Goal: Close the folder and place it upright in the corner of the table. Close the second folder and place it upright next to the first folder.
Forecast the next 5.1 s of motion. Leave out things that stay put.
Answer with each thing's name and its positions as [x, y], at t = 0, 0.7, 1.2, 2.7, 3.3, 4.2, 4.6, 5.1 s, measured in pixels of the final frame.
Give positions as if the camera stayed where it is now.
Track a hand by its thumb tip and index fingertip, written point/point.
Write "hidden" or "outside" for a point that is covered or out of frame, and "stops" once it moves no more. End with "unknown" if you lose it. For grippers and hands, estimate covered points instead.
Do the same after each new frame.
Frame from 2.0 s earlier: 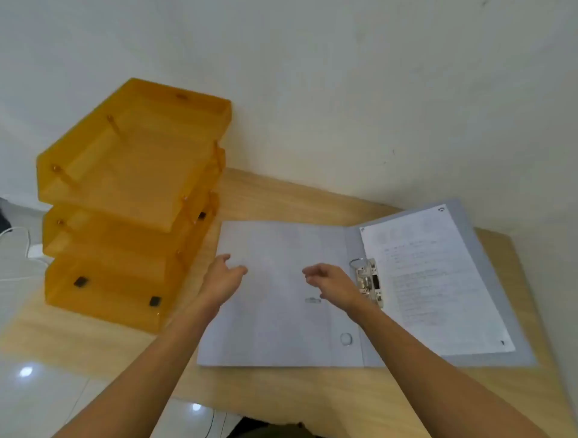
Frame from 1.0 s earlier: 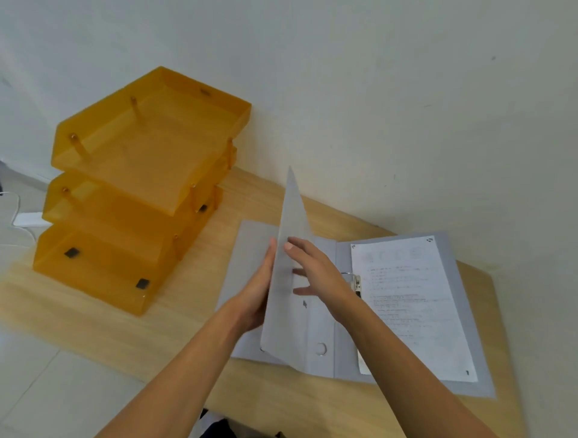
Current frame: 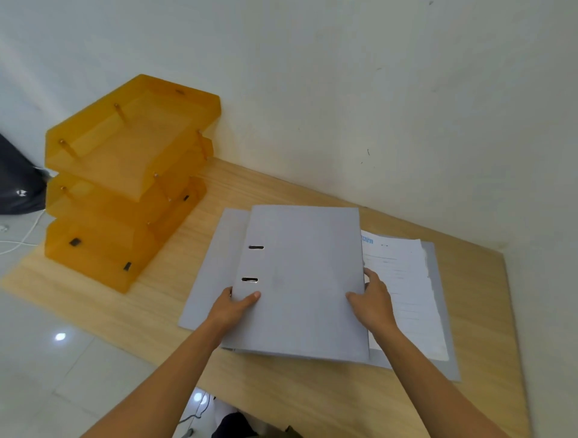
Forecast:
grey lever arch folder: [300, 282] [299, 289] [292, 251] [552, 269] [560, 283] [553, 273] [565, 284] [565, 284]
left hand: [259, 292]/[243, 291] [251, 271]/[256, 283] [229, 219]/[247, 226] [572, 345]/[559, 280] [574, 347]/[548, 287] [555, 337]/[545, 294] [446, 301]/[447, 293] [237, 282]/[226, 269]
right hand: [347, 292]/[360, 269] [345, 282]/[356, 287] [342, 239]/[344, 242] [541, 341]/outside [566, 353]/[570, 343] [567, 375]/[570, 357] [456, 324]/[452, 307] [306, 300]/[307, 288]

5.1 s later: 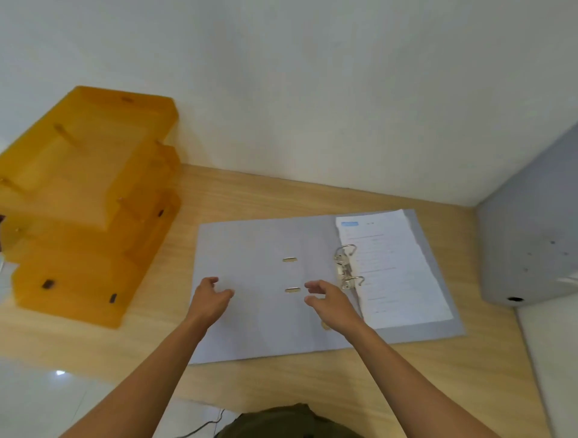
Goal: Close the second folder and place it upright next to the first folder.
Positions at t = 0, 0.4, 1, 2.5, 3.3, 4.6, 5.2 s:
grey lever arch folder: [325, 282] [316, 284] [325, 267] [324, 275] [352, 262] [467, 220] [503, 215]
left hand: [232, 292]/[217, 281] [202, 293]/[196, 293] [236, 203]/[268, 212] [301, 287]/[280, 272] [345, 237]/[359, 252] [469, 295]/[453, 224] [523, 287]/[492, 222]
right hand: [305, 296]/[303, 284] [273, 290]/[274, 284] [254, 211]/[250, 212] [348, 312]/[361, 278] [347, 268]/[371, 247] [482, 279]/[495, 252] [543, 270]/[568, 268]

